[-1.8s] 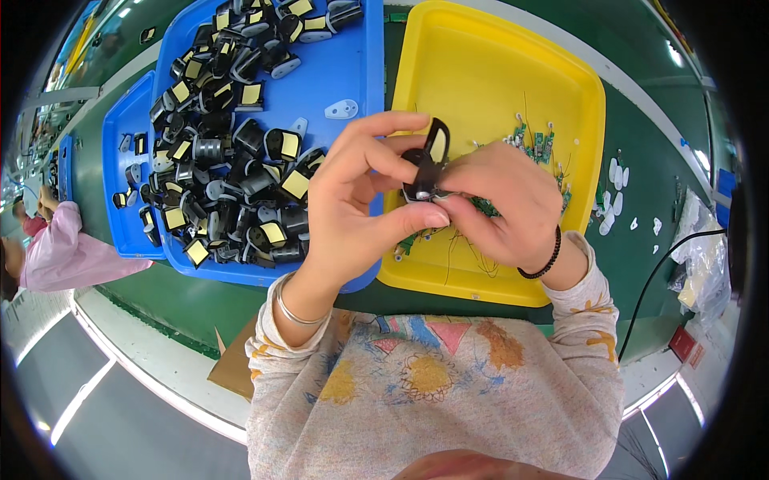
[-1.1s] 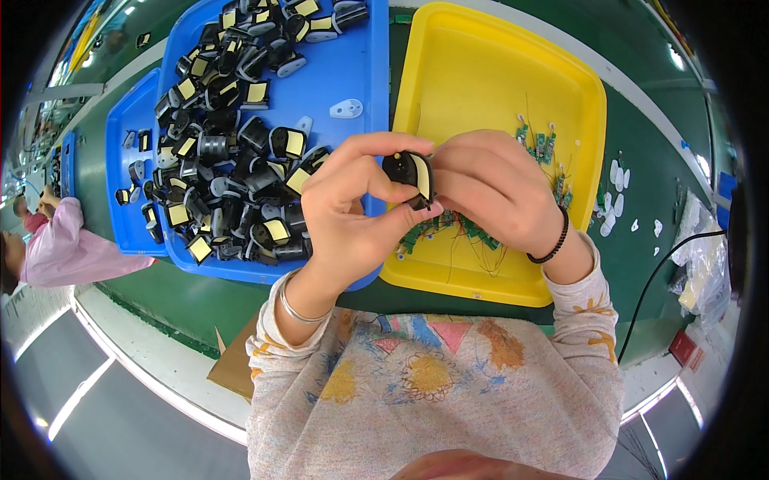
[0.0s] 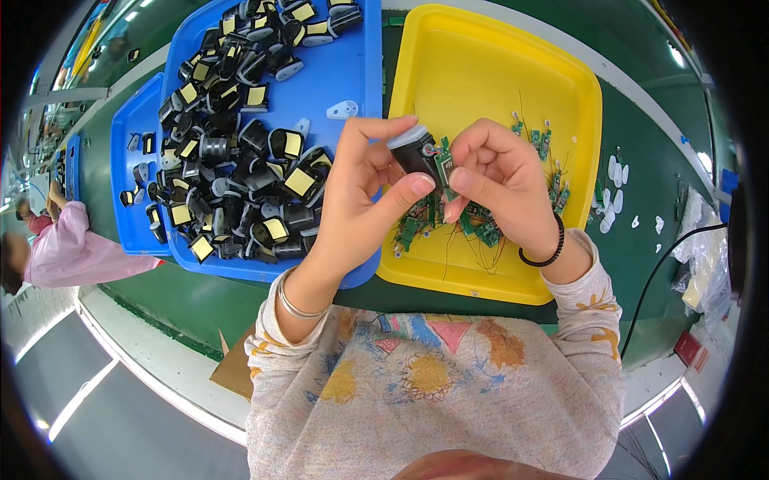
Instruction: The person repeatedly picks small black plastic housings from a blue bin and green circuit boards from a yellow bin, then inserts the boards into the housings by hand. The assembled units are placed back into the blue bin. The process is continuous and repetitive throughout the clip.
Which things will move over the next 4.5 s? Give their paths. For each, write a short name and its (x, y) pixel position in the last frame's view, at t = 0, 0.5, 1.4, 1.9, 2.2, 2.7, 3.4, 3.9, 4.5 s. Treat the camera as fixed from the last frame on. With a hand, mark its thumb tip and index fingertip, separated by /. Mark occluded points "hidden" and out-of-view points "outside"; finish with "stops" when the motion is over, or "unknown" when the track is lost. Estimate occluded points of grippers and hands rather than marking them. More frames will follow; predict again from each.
black plastic housing with grey end cap: (416, 156) (426, 164) (423, 157) outside outside hidden hidden hidden hidden
small green circuit board: (446, 168) (444, 177) (435, 173) outside hidden hidden hidden hidden hidden
black plastic housing with grey end cap: hidden hidden hidden hidden hidden (314, 90) (307, 91) (459, 132) (434, 126)
left hand: (429, 182)/(407, 126) (432, 190)/(422, 134) (416, 182)/(425, 135) (280, 108)/(263, 105) (284, 116)/(267, 108) (306, 105)/(294, 91) (330, 99)/(305, 95) (439, 173)/(449, 143) (430, 167)/(424, 130)
right hand: (450, 177)/(451, 165) (449, 186)/(449, 183) (442, 190)/(450, 182) outside outside (455, 193)/(462, 171) (460, 150)/(478, 143) (474, 184)/(475, 132) (461, 167)/(467, 154)

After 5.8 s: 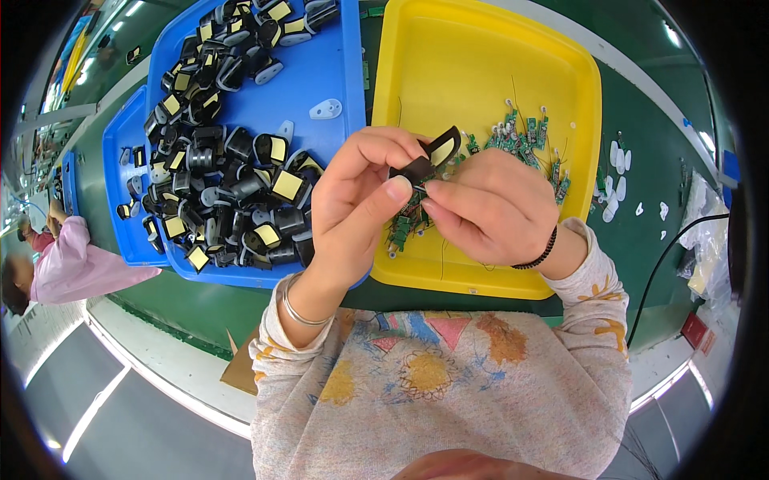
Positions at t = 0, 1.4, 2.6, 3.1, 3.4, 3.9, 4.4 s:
black plastic housing with grey end cap: (429, 160) (415, 146) (419, 153) (413, 143) (414, 144) (450, 12) hidden
small green circuit board: hidden (441, 164) (442, 168) (422, 169) (427, 167) (461, 23) hidden
left hand: (402, 188)/(408, 161) (426, 171)/(402, 118) (420, 173)/(405, 118) (418, 182)/(407, 118) (418, 180)/(410, 120) (295, 120)/(282, 115) (281, 136)/(268, 122)
right hand: (435, 191)/(436, 185) (450, 163)/(446, 150) (444, 164)/(435, 161) (435, 180)/(444, 165) (438, 182)/(443, 166) (471, 36)/(472, 27) outside

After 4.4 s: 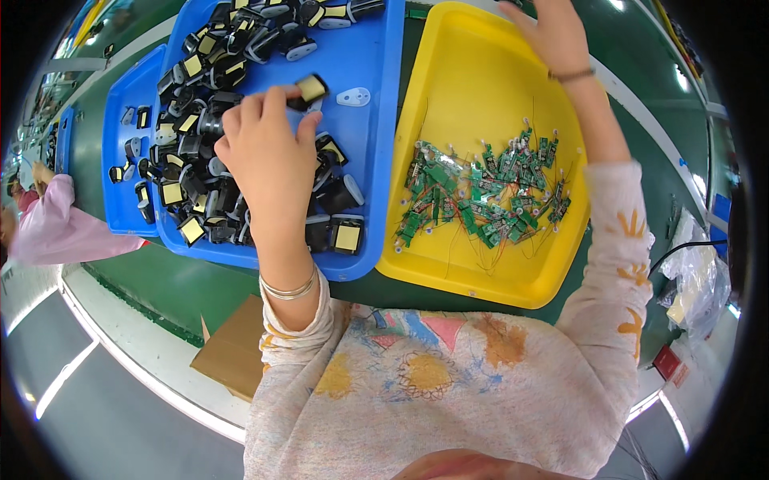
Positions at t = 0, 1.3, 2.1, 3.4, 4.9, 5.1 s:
black plastic housing with grey end cap: (308, 91) (460, 144) (466, 141) (452, 143) (443, 149) (444, 150)
small green circuit board: hidden (486, 147) (498, 158) hidden (472, 153) (471, 155)
left hand: (305, 114)/(295, 98) (464, 181)/(456, 141) (463, 186)/(454, 141) (432, 169)/(444, 145) (439, 149)/(433, 114) (447, 157)/(438, 117)
right hand: (501, 3)/outside (493, 162)/(487, 150) (484, 176)/(491, 144) (476, 191)/(476, 179) (483, 155)/(477, 146) (480, 160)/(477, 152)

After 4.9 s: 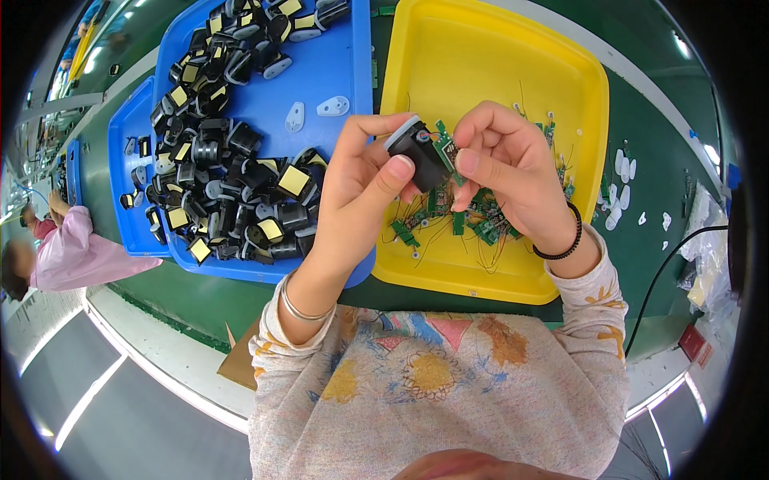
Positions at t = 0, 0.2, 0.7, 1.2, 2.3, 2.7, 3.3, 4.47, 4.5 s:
black plastic housing with grey end cap: (417, 154) (418, 155) (417, 160) (423, 142) (420, 59) hidden hidden hidden hidden
small green circuit board: (447, 154) (447, 156) (441, 170) (436, 168) (436, 73) hidden hidden hidden hidden
black plastic housing with grey end cap: hidden hidden hidden hidden hidden (252, 127) (262, 135) (419, 121) (420, 121)
left hand: (408, 156)/(406, 117) (419, 162)/(409, 120) (416, 172)/(410, 125) (435, 183)/(426, 120) (343, 132)/(323, 94) (250, 141)/(238, 115) (266, 134)/(250, 116) (438, 169)/(414, 136) (439, 170)/(415, 136)
right hand: (458, 155)/(454, 145) (455, 161)/(454, 152) (449, 181)/(442, 171) (448, 180)/(458, 174) (451, 89)/(453, 77) outside (442, 172)/(429, 163) (475, 154)/(482, 133) (475, 154)/(484, 133)

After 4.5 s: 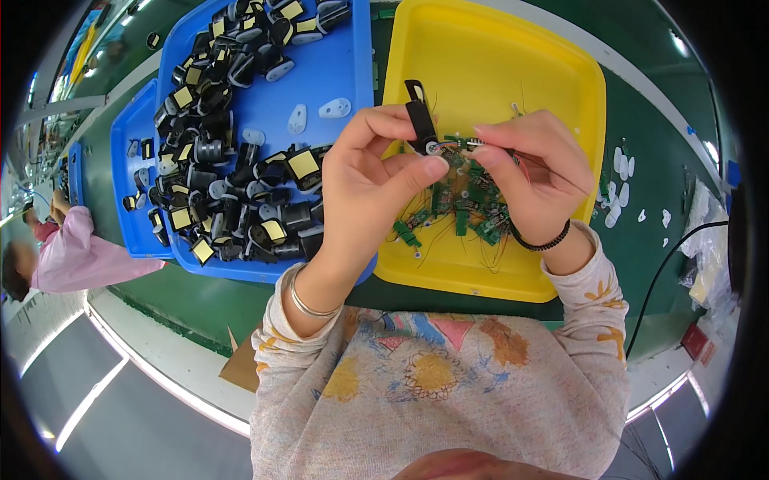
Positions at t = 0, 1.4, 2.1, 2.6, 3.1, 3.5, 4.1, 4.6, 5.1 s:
black plastic housing with grey end cap: (421, 120) (422, 143) (410, 161) (421, 144) (429, 147) (430, 144) (433, 141) (426, 147) (429, 24)
small green circuit board: (464, 145) hidden hidden (451, 168) (460, 162) (458, 162) (445, 165) (440, 170) (440, 35)
left hand: (440, 168)/(416, 135) (449, 190)/(409, 166) (443, 194)/(400, 187) (434, 175)/(409, 134) (444, 175)/(419, 115) (447, 176)/(420, 118) (451, 185)/(435, 111) (427, 176)/(428, 115) (301, 135)/(271, 91)
right hand: (475, 152)/(483, 131) (474, 183)/(461, 162) (471, 195)/(457, 175) (460, 178)/(456, 164) (466, 162)/(465, 153) (466, 169)/(464, 153) (455, 178)/(465, 169) (452, 184)/(462, 174) (453, 54)/(454, 43)

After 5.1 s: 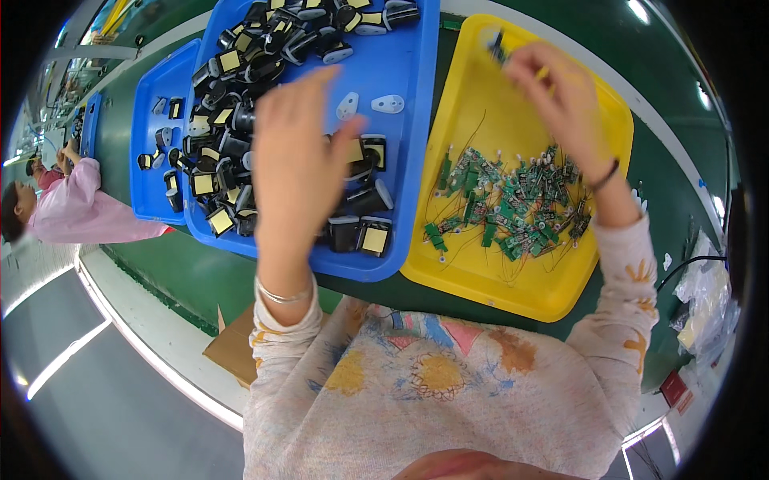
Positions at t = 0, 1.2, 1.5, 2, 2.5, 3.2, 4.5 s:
black plastic housing with grey end cap: hidden (455, 109) (498, 140) (503, 154) (494, 145) (492, 156) (476, 158)
small green circuit board: hidden (507, 161) (524, 145) (535, 194) (530, 203) (521, 213) (502, 167)
left hand: (355, 121)/(336, 70) (447, 113)/(446, 107) (492, 179)/(492, 144) (489, 192)/(495, 151) (481, 185)/(481, 148) (473, 173)/(480, 158) (481, 172)/(470, 124)
right hand: (511, 76)/(513, 67) (490, 185)/(505, 160) (526, 156)/(526, 133) (512, 177)/(527, 176) (505, 184)/(520, 184) (487, 193)/(500, 186) (509, 173)/(504, 157)

